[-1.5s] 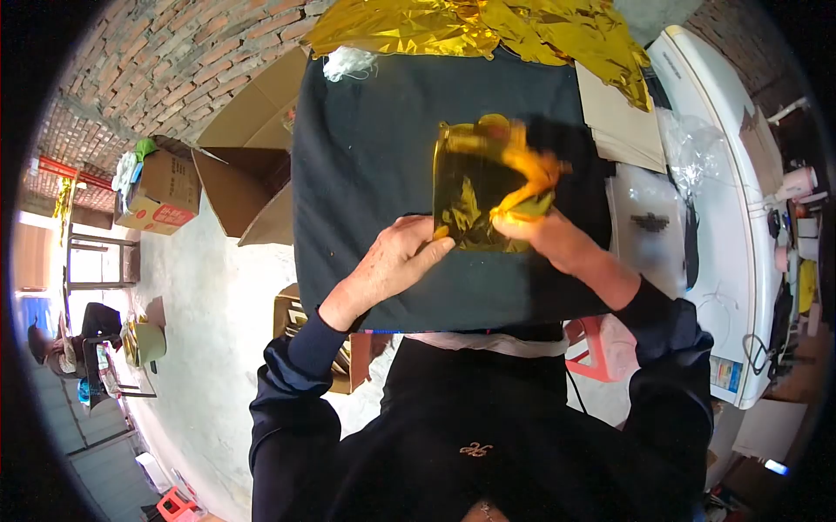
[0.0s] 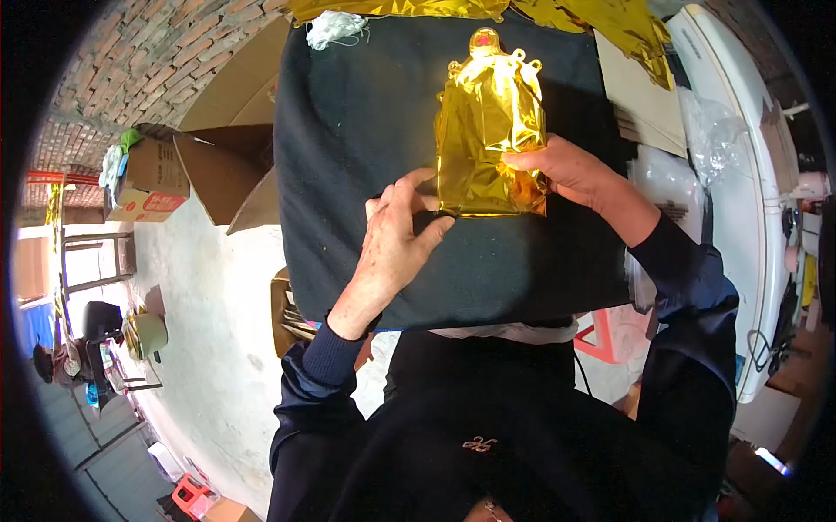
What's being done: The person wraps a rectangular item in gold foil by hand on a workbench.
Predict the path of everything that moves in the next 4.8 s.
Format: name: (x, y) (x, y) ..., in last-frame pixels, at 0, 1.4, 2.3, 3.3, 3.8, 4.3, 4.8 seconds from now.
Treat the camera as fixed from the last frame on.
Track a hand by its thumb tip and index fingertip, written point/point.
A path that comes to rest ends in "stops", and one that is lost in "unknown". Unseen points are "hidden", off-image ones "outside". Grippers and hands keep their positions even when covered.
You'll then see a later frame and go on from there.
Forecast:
left hand: (442, 221)/(429, 173) (498, 261)/(495, 190) unknown
right hand: (502, 158)/(490, 152) (498, 150)/(483, 144) (541, 200)/(547, 184) (495, 232)/(506, 170) (491, 236)/(499, 174) stops

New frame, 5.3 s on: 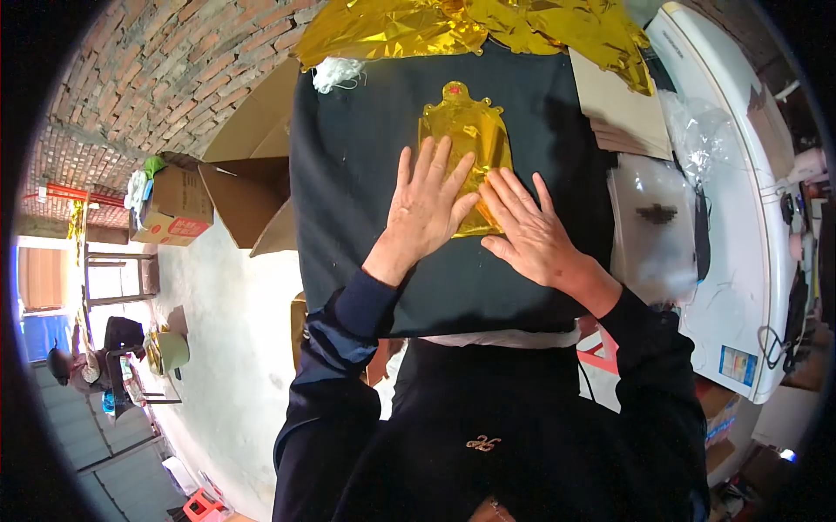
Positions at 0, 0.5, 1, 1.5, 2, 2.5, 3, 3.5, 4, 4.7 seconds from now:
gold foil balloon: (466, 164) (466, 162) (471, 167) (468, 174) (463, 177) (484, 155) (469, 304) (460, 299) (467, 293) (472, 278)
left hand: (474, 195)/(469, 154) (479, 198)/(474, 155) (474, 196)/(470, 152) (452, 169)/(423, 115) (455, 145)/(457, 140) (448, 195)/(449, 166) (451, 324)/(459, 312) (423, 329)/(429, 312) (444, 334)/(459, 308) (448, 334)/(478, 304)
right hand: (484, 242)/(487, 188) (483, 177)/(483, 130) (466, 128)/(430, 97) (461, 133)/(449, 113) (469, 127)/(456, 104) (559, 185)/(570, 57) (506, 298)/(493, 272) (508, 315)/(491, 302) (514, 315)/(498, 297) (496, 210)/(505, 216)

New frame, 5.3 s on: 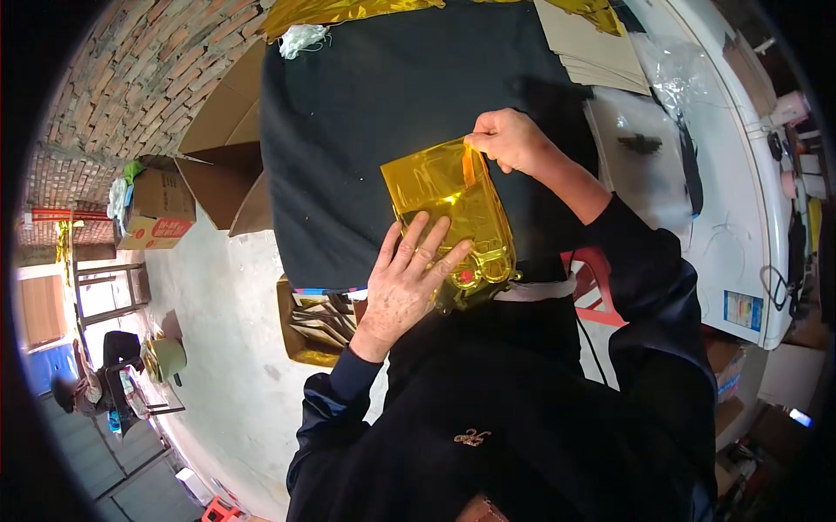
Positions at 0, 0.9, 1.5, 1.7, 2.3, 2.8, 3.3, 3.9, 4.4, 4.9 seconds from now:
left hand: (435, 279)/(466, 241) (424, 280)/(463, 218) (429, 280)/(462, 218) (426, 280)/(463, 220) (432, 272)/(466, 221) (437, 279)/(458, 213) (415, 272)/(440, 233) (416, 271)/(434, 245) (415, 270)/(428, 246) (417, 261)/(419, 245)
right hand: (465, 138)/(478, 147) (470, 141)/(483, 137) (455, 198)/(443, 143) (453, 199)/(442, 145) (527, 253)/(491, 217) (497, 245)/(482, 231) (496, 242)/(483, 228) (498, 239)/(482, 225) (503, 241)/(493, 233) (504, 230)/(503, 219)

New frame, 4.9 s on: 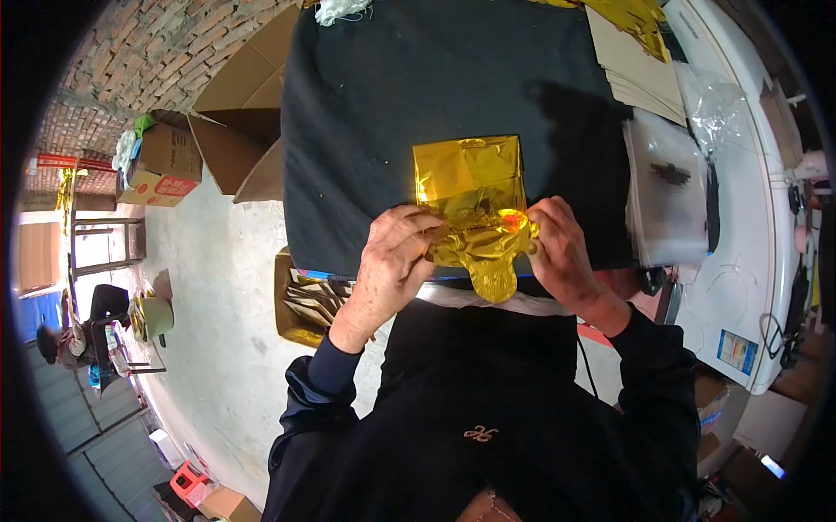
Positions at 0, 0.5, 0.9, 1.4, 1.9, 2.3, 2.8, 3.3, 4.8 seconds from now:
gold foil balloon: (474, 209) (467, 188) (468, 186) (466, 184) (467, 180) (468, 181) stops
left hand: (434, 258)/(438, 241) (433, 218)/(420, 221) (431, 218)/(414, 223) (421, 224)/(412, 223) (474, 264)/(484, 209) (494, 260)/(484, 185) (492, 258)/(491, 187) (496, 258)/(491, 189) (473, 226)/(479, 169)
right hand: (529, 239)/(530, 227) (513, 218)/(522, 224) (511, 216)/(522, 224) (512, 208)/(524, 219) (510, 208)/(521, 217) (509, 208)/(520, 217) (508, 217)/(529, 224) (511, 217)/(528, 223) (463, 267)/(496, 183)

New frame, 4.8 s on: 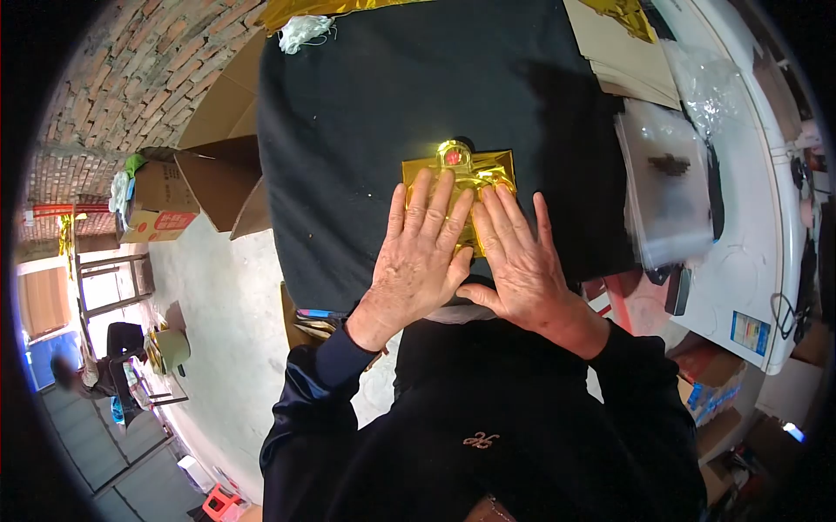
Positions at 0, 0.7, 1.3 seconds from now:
left hand: (465, 250)/(465, 192) (452, 197)/(458, 164) (449, 183)/(452, 151)

